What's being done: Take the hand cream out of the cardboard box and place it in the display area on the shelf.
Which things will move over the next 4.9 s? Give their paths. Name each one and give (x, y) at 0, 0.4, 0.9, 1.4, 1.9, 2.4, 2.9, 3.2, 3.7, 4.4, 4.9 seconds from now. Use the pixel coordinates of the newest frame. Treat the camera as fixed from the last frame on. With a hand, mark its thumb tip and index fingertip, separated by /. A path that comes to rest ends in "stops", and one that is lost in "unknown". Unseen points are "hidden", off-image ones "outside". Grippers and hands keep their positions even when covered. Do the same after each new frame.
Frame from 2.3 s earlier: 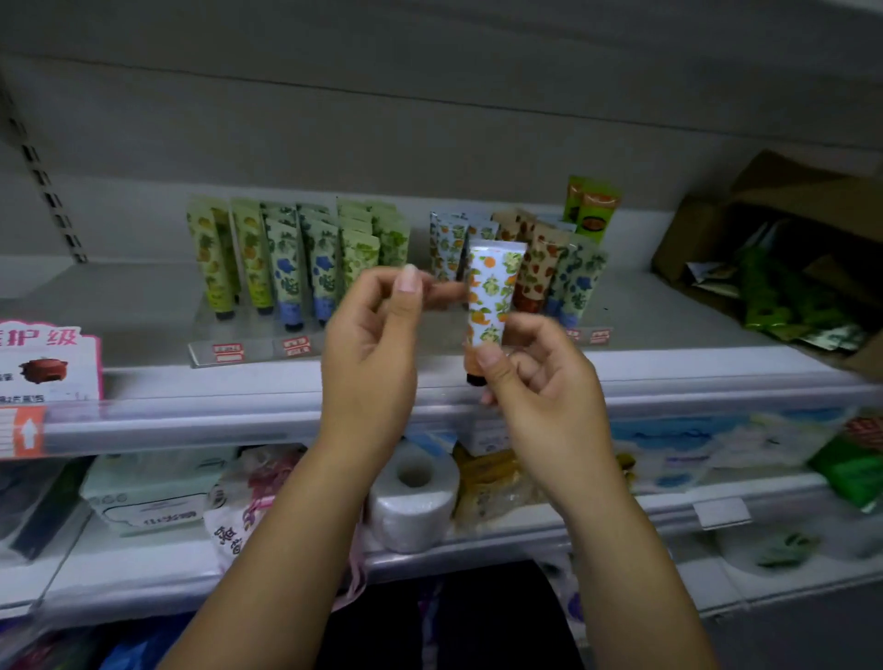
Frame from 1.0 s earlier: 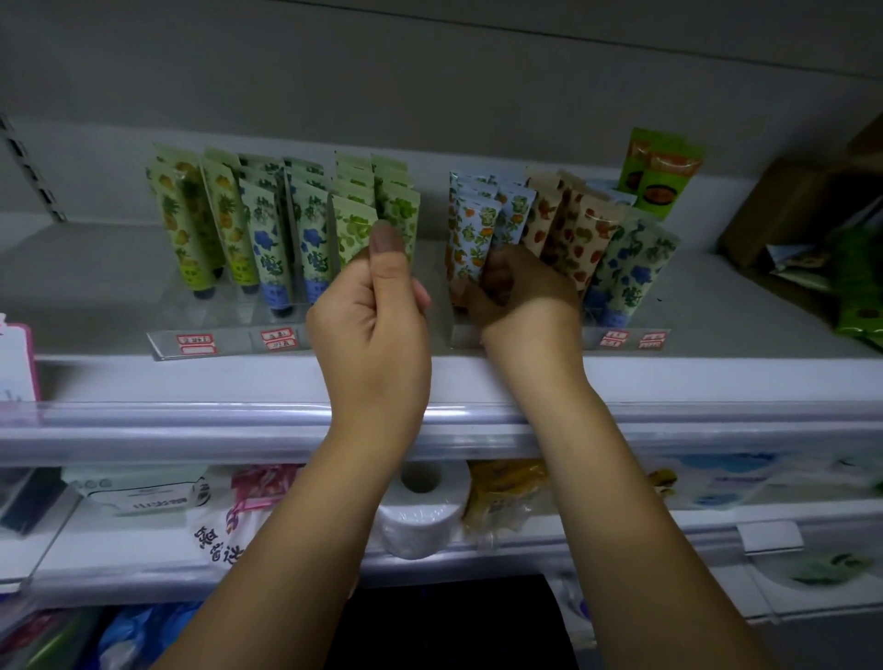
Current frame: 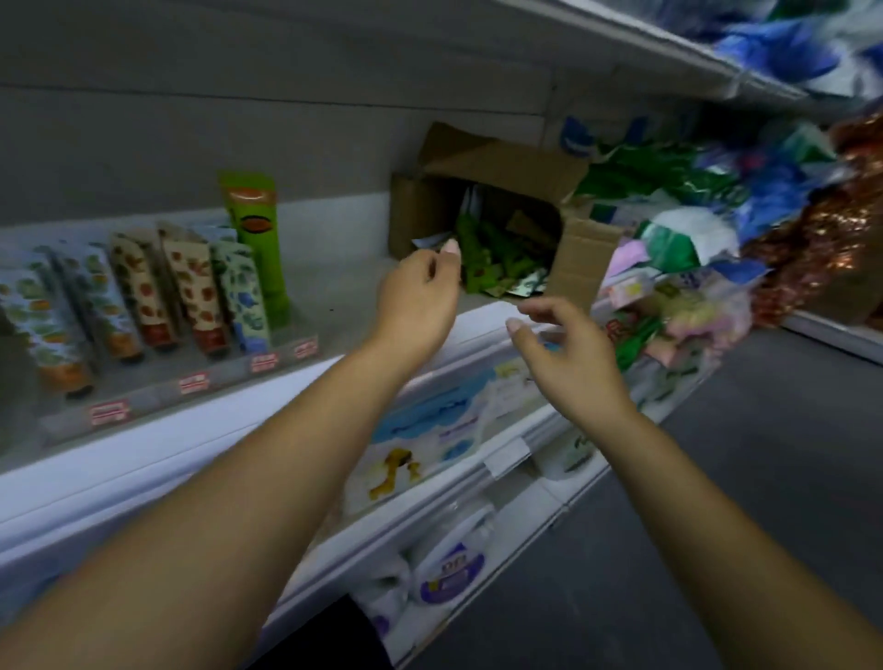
large lime green hand cream tube: hidden hidden hidden (477, 266) (423, 544) outside outside outside outside (201, 497) (294, 222)
large lime green hand cream tube: hidden hidden hidden hidden (401, 415) (89, 630) (2, 654) outside (63, 663) (111, 534) (94, 309)
left hand: (448, 240)/(455, 286) (412, 243)/(418, 285) (369, 237)/(404, 275) (391, 235)/(426, 277) (381, 382)/(417, 393) (83, 552)/(108, 544) outside/(46, 528) (26, 555)/(101, 562) (114, 589)/(141, 541) (112, 444)/(133, 454) (41, 242)/(117, 273)
right hand: (512, 318)/(513, 307) (480, 255)/(496, 248) (461, 265)/(482, 249) (452, 279)/(462, 292) (434, 435)/(396, 435) (272, 565)/(261, 535) (203, 558)/(233, 504) (260, 509)/(268, 457) (257, 512)/(263, 476) (343, 377)/(356, 355) (307, 265)/(330, 247)

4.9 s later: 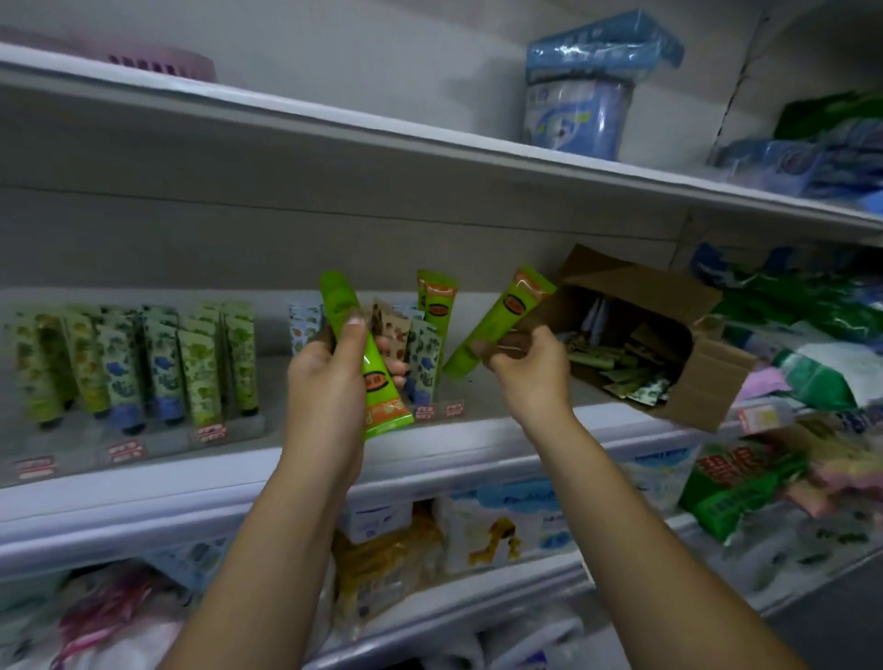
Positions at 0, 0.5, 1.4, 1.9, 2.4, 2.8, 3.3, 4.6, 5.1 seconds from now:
large lime green hand cream tube: (499, 322) (473, 328) (445, 339) (445, 338) stops
large lime green hand cream tube: (364, 355) (360, 356) (365, 362) (362, 361) (353, 354) (377, 357) (433, 363) (492, 344) (528, 350)
left hand: (354, 313)/(379, 335) (354, 329)/(361, 328) (366, 335)/(365, 333) (359, 333)/(359, 335) (354, 335)/(343, 333) (390, 346)/(370, 353) (386, 343)/(389, 360) (434, 380)/(423, 398) (362, 339)/(399, 390)
right hand: (474, 345)/(492, 335) (457, 352)/(466, 336) (437, 366)/(449, 358) (443, 372)/(448, 358) (497, 340)/(493, 340) (446, 376)/(458, 374) (495, 363)/(497, 360) (468, 357)/(469, 356) (508, 359)/(508, 361)

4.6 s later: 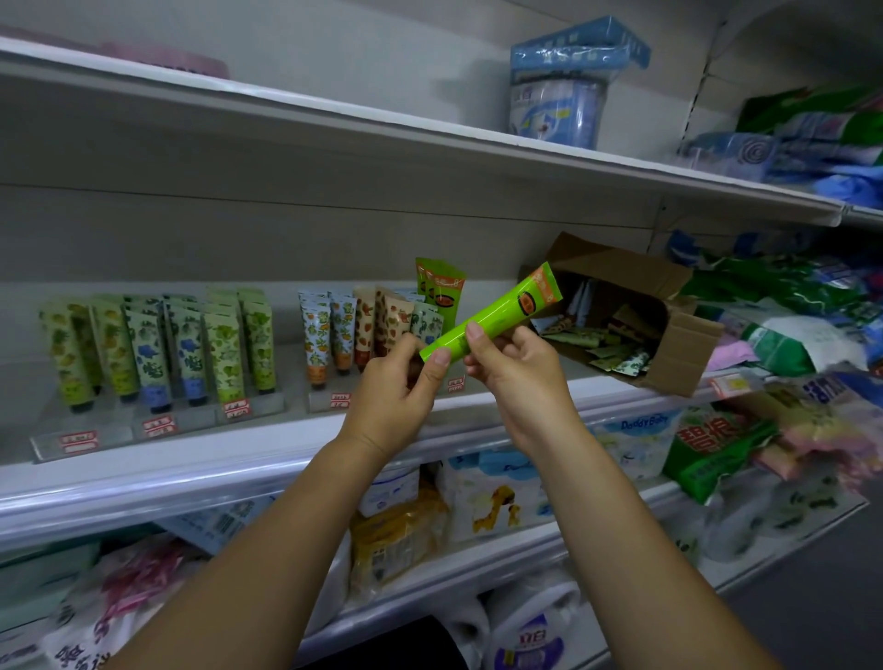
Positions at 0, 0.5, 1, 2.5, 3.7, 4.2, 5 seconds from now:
large lime green hand cream tube: (491, 316) (522, 325) (465, 326) (455, 325) stops
beige strawberry-print hand cream tube: hidden hidden hidden hidden (539, 360) (515, 394) (525, 406)
left hand: (442, 349)/(430, 369) (374, 317)/(409, 362) (368, 322)/(397, 366) (552, 317)/(557, 349) (481, 312)/(512, 344) (521, 330)/(513, 336) (512, 346)/(494, 344)
right hand: (471, 328)/(471, 329) (504, 334)/(504, 336) (458, 347)/(456, 336) (585, 341)/(586, 350) (535, 362)/(534, 336) (548, 367)/(546, 334) (540, 353)/(553, 332)

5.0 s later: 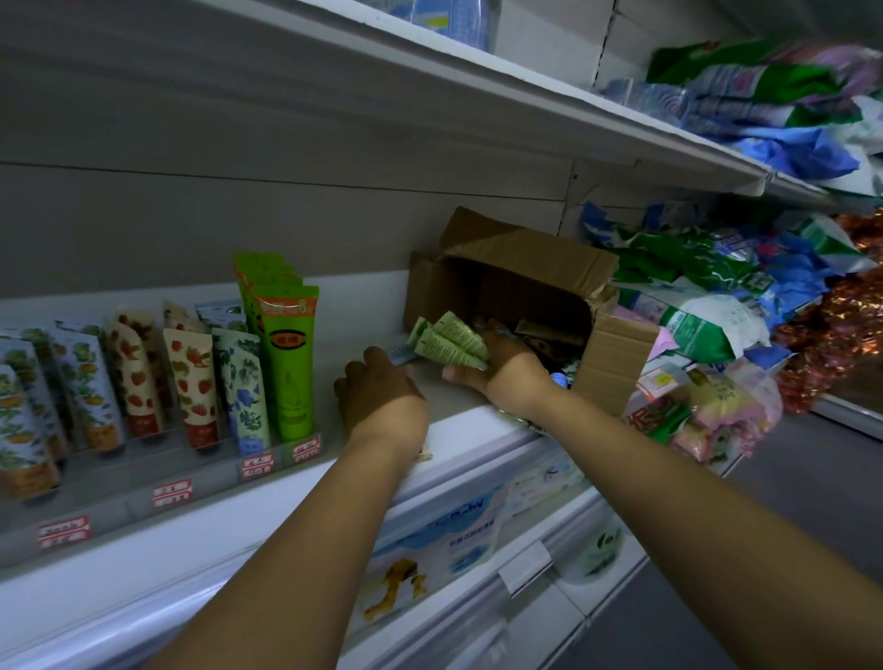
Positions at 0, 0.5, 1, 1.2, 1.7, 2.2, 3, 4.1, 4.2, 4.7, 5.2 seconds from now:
yellow-green pineapple-print hand cream tube: (462, 336) (528, 309) (657, 359) (619, 383) hidden hidden hidden outside outside outside outside
yellow-green fruit-print hand cream tube: (444, 349) (498, 311) (615, 331) (564, 346) hidden hidden hidden outside outside hidden hidden
green leaf-print hand cream tube: (425, 336) (490, 281) (582, 339) (523, 335) hidden hidden hidden outside outside hidden hidden
beige strawberry-print hand cream tube: (421, 450) (414, 447) (474, 410) (424, 495) hidden hidden hidden hidden hidden hidden hidden
left hand: (401, 366)/(378, 364) (424, 356)/(393, 339) (460, 255)/(474, 282) (453, 218)/(479, 266) unknown
right hand: (439, 372)/(455, 339) (489, 320)/(498, 320) (665, 297)/(536, 347) (653, 301)/(477, 345) unknown

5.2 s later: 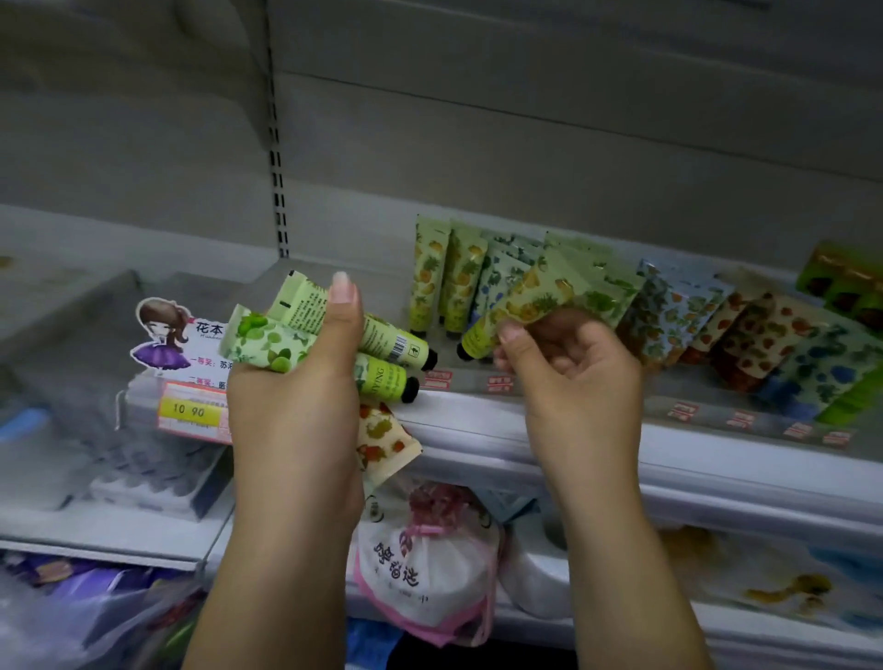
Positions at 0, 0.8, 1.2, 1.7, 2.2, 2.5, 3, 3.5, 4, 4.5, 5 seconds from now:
yellow-green pineapple-print hand cream tube: (524, 307) (430, 290) stops
yellow-green fruit-print hand cream tube: (355, 323) (313, 291) (318, 294) (344, 325) (475, 391) (497, 413) (513, 453) (550, 414) (534, 407) (510, 322) (473, 262)
green leaf-print hand cream tube: (320, 356) (273, 319) (279, 323) (289, 354) (415, 440) (436, 450) (447, 444) (426, 462) (415, 489) (370, 395) (346, 300)
beige strawberry-print hand cream tube: (381, 439) (336, 393) (341, 400) (343, 445) (439, 555) (455, 575) (465, 567) (406, 578) (354, 594) (364, 509) (424, 364)
left hand: (349, 280)/(365, 313) (298, 242)/(295, 271) (303, 244)/(293, 277) (318, 261)/(338, 304) (474, 354)/(476, 386) (505, 374)/(490, 389) (522, 377)/(514, 401) (510, 401)/(499, 423) (500, 466)/(493, 476) (435, 338)/(432, 360) (343, 248)/(339, 256)
right hand: (505, 324)/(519, 335) (423, 305)/(432, 303) (419, 303)/(429, 318) (444, 312)/(431, 309) (522, 453)/(539, 428) (573, 481)/(566, 458) (553, 500)/(543, 470) (560, 450)/(549, 433) (567, 378)/(544, 407) (554, 244)/(550, 262) (492, 196)/(502, 217)

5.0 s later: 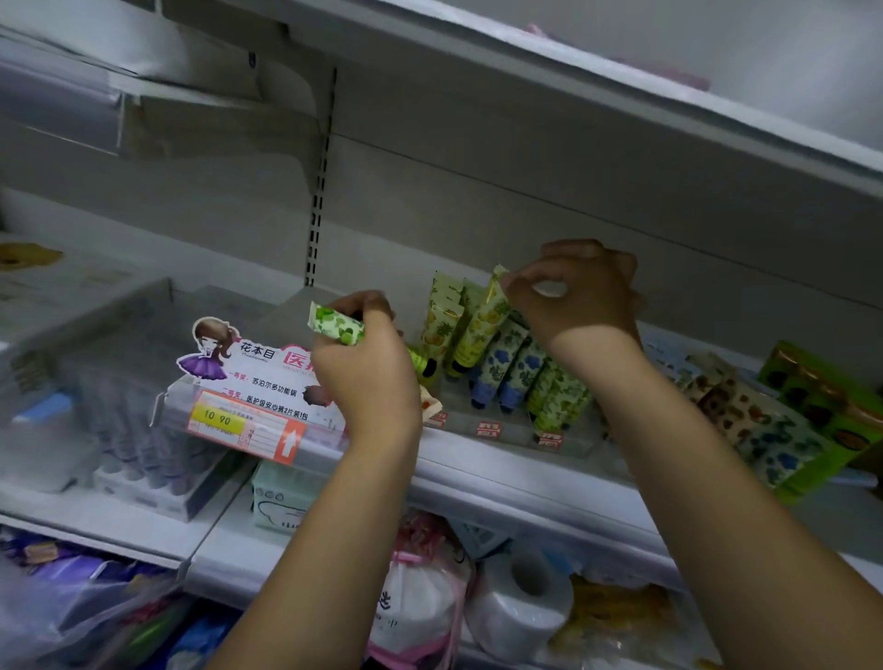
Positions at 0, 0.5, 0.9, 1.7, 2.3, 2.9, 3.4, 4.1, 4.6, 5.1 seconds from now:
yellow-green fruit-print hand cream tube: (480, 322) (466, 347) (465, 351) (470, 341) stops
green leaf-print hand cream tube: (370, 341) (377, 364) (380, 369) (444, 412) (586, 608) (629, 601) (695, 433) (588, 399) (598, 403) (595, 402)
beige strawberry-print hand cream tube: (428, 405) (431, 416) (434, 417) (468, 493) (562, 649) (556, 617) (569, 470) (507, 384) (499, 383) (508, 380)
left hand: (374, 298)/(371, 306) (380, 328)/(388, 324) (387, 331)/(393, 332) (478, 351)/(489, 368) (649, 545)/(593, 554) (587, 494)/(585, 522) (558, 428)/(535, 409) (511, 412)/(490, 392) (505, 409)/(482, 391) (513, 414)/(494, 392)
right hand: (503, 272)/(509, 290) (480, 307)/(483, 324) (480, 310)/(480, 323) (541, 422)/(524, 422) (592, 662)/(600, 599) (622, 642)/(631, 608) (661, 454)/(678, 449) (596, 440)/(587, 421) (586, 430)/(598, 425) (591, 432)/(596, 440)

